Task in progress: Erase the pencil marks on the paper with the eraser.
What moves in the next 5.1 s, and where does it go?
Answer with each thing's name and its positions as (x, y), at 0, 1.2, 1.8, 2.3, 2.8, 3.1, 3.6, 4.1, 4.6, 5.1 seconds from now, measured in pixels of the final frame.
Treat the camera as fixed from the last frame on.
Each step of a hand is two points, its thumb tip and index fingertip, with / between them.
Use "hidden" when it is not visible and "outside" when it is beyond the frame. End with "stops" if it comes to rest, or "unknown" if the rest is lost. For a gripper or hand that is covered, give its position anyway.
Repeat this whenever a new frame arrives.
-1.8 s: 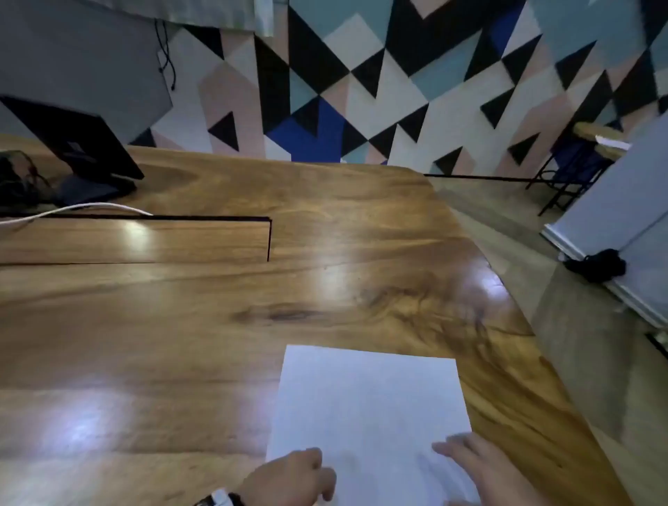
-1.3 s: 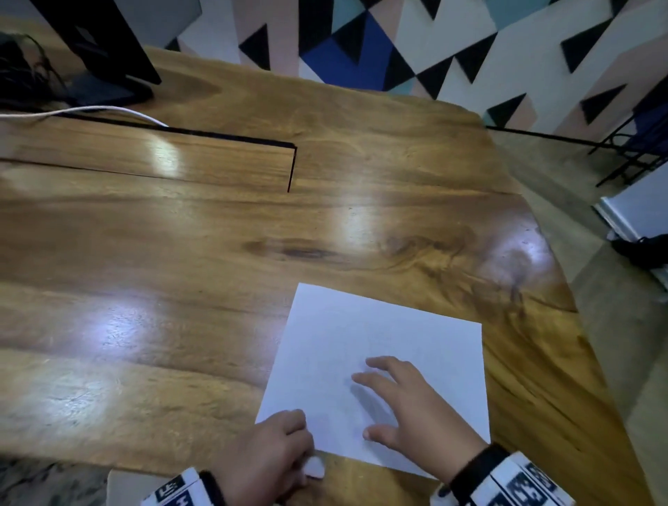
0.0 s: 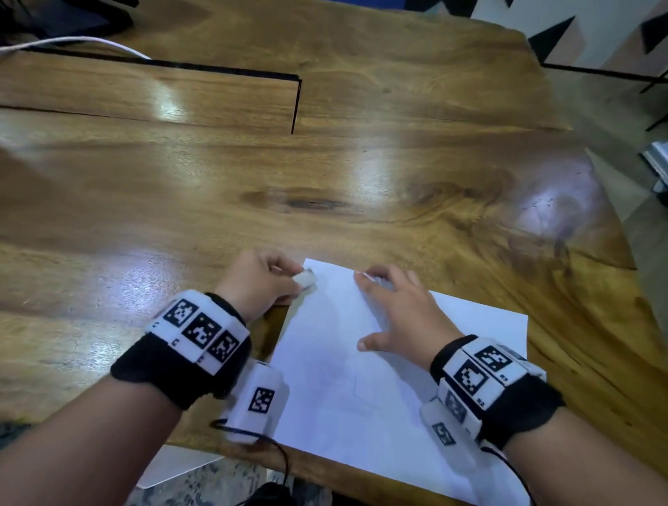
small white eraser: (304, 280) (318, 319) (325, 280) (317, 315) (324, 328) (334, 302) (331, 323) (345, 285) (329, 337) (315, 350)
left hand: (299, 291)/(304, 280) (318, 312)/(322, 307) (332, 274)/(328, 271) (320, 311)/(319, 312) (335, 324)/(326, 322) (338, 298)/(333, 301) (340, 316)/(331, 318) (348, 284)/(344, 286) (339, 331)/(329, 333) (327, 343)/(316, 345)
right hand: (349, 341)/(350, 264) (340, 351)/(345, 265) (339, 353)/(346, 265) (340, 351)/(346, 265) (340, 351)/(347, 263) (340, 351)/(346, 263) (338, 350)/(346, 262) (347, 356)/(359, 265) stops

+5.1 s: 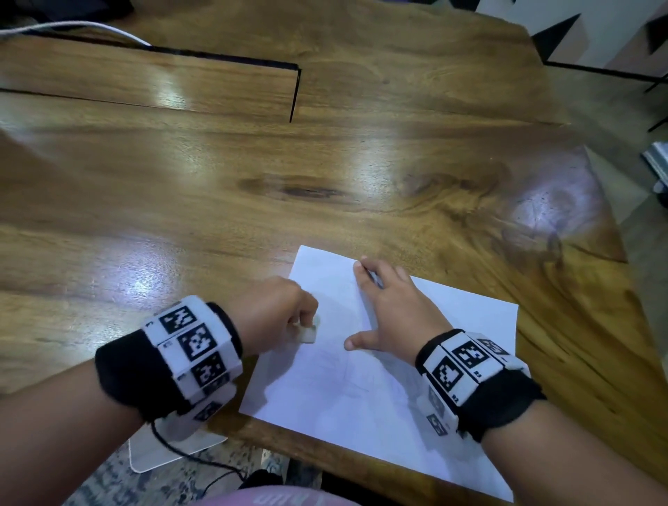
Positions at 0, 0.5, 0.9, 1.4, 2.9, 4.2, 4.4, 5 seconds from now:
small white eraser: (307, 334) (303, 337) (300, 317) (286, 364) (310, 327) (299, 333) (280, 400) (314, 349)
left hand: (318, 328)/(307, 328) (313, 332)/(303, 331) (304, 312)/(299, 315) (297, 358)/(285, 365) (316, 324)/(315, 322) (304, 328)/(301, 327) (289, 397)/(288, 394) (319, 347)/(320, 350)
right hand: (337, 340)/(351, 253) (335, 342)/(338, 259) (329, 353)/(337, 262) stops

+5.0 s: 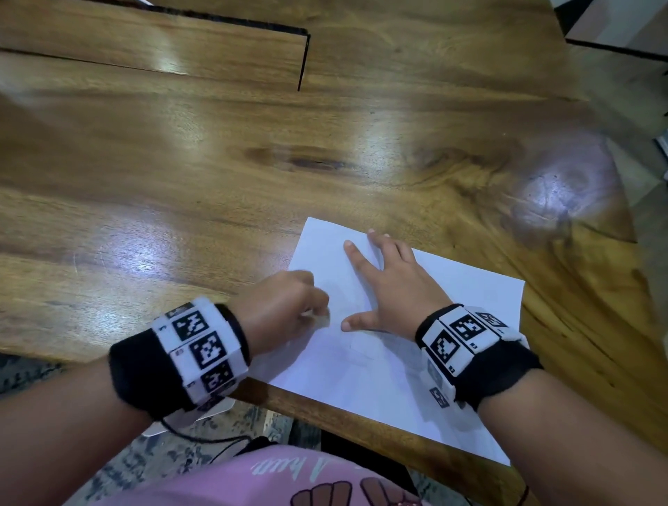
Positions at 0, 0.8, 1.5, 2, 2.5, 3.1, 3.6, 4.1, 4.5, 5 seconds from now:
small white eraser: (320, 318) (312, 334) (291, 367) (304, 317) (327, 287) (351, 242) (350, 254) (342, 279) (347, 280) (347, 281)
left hand: (326, 316)/(327, 319) (321, 331)/(316, 338) (304, 364)/(302, 363) (308, 320)/(307, 319) (334, 285)/(332, 277) (358, 240)/(355, 232) (355, 251)/(353, 246) (350, 274)/(348, 271) (356, 278)/(352, 277) (349, 271)/(354, 269)
right hand: (336, 322)/(345, 235) (337, 322)/(345, 235) (337, 321)/(345, 235) (337, 321)/(345, 236) (337, 325)/(353, 230) (351, 322)/(363, 230) (351, 322)/(363, 229) (351, 320)/(363, 228) (351, 322)/(363, 228) (352, 320)/(371, 229)

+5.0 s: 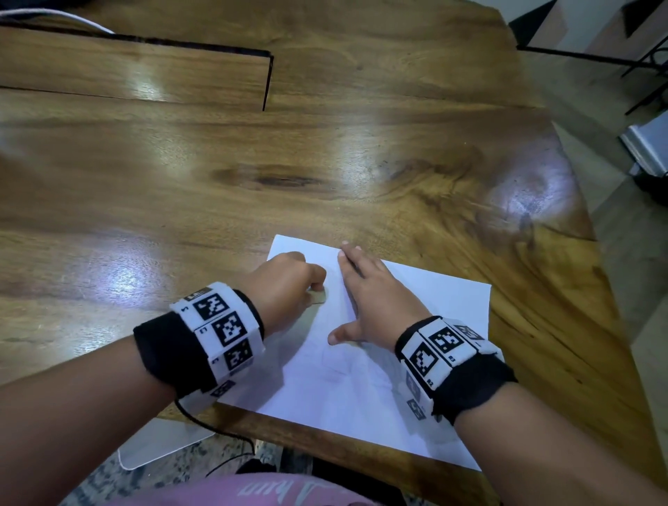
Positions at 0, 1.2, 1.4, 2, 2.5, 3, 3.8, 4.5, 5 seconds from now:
small white eraser: (316, 296) (327, 276) (330, 267) (330, 302) (328, 309) (340, 264) (340, 275) (349, 297) (351, 307)
left hand: (318, 287)/(323, 284) (331, 276)/(330, 277) (334, 266)/(332, 264) (336, 297)/(333, 294) (335, 304)/(334, 297) (343, 259)/(340, 257) (344, 270)/(340, 269) (354, 288)/(352, 289) (357, 294)/(354, 292)
right hand: (323, 336)/(339, 243) (328, 337)/(344, 244) (329, 337)/(344, 244) (329, 336)/(345, 244) (328, 337)/(345, 243) (339, 337)/(360, 248) stops

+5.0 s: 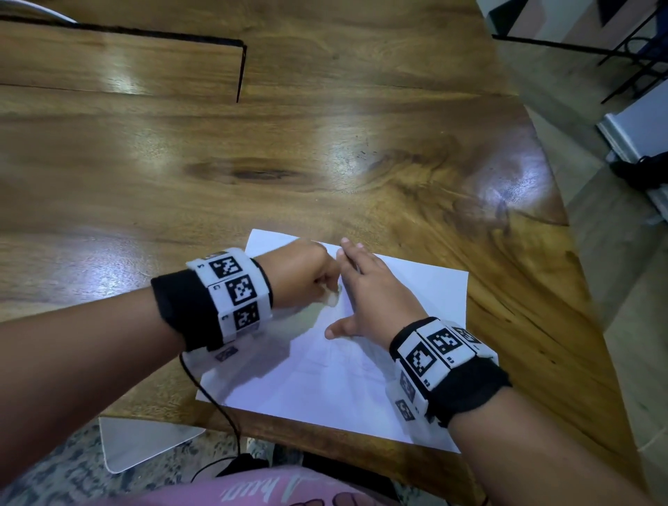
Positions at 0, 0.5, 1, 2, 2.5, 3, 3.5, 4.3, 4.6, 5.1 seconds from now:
small white eraser: (330, 298) (314, 269) (301, 281) (280, 333) (275, 340) (293, 300) (291, 346) (282, 328) (284, 329) (276, 344)
left hand: (336, 286)/(333, 284) (320, 263)/(318, 257) (302, 277)/(299, 277) (285, 329)/(280, 332) (273, 336)/(271, 340) (300, 299)/(298, 296) (297, 342)/(298, 341) (282, 328)/(284, 329) (291, 328)/(292, 323) (285, 341)/(282, 341)
right hand: (320, 330)/(336, 241) (320, 331)/(336, 241) (319, 329)/(316, 249) (319, 330)/(318, 249) (320, 330)/(318, 249) (321, 348)/(318, 251) stops

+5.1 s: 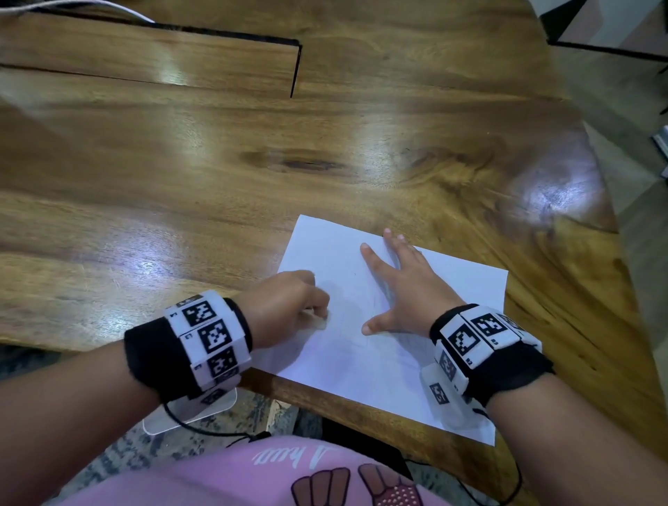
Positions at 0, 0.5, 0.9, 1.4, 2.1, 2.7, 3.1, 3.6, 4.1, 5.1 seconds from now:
small white eraser: (317, 321) (297, 346) (300, 342) (295, 351) (339, 333) (334, 347) (342, 299) (346, 316) (338, 333) (344, 267)
left hand: (326, 319)/(322, 319) (297, 339)/(297, 348) (298, 333)/(304, 343) (296, 339)/(304, 348) (343, 330)/(342, 335) (341, 339)/(347, 340) (345, 295)/(350, 295) (350, 309)/(351, 314) (342, 321)/(342, 328) (346, 261)/(343, 261)
right hand: (356, 329)/(361, 238) (357, 328)/(362, 238) (357, 328)/(361, 239) (356, 328)/(362, 238) (357, 329)/(362, 239) (358, 330)/(363, 238) (364, 343)/(364, 238) (364, 342)/(373, 234) stops

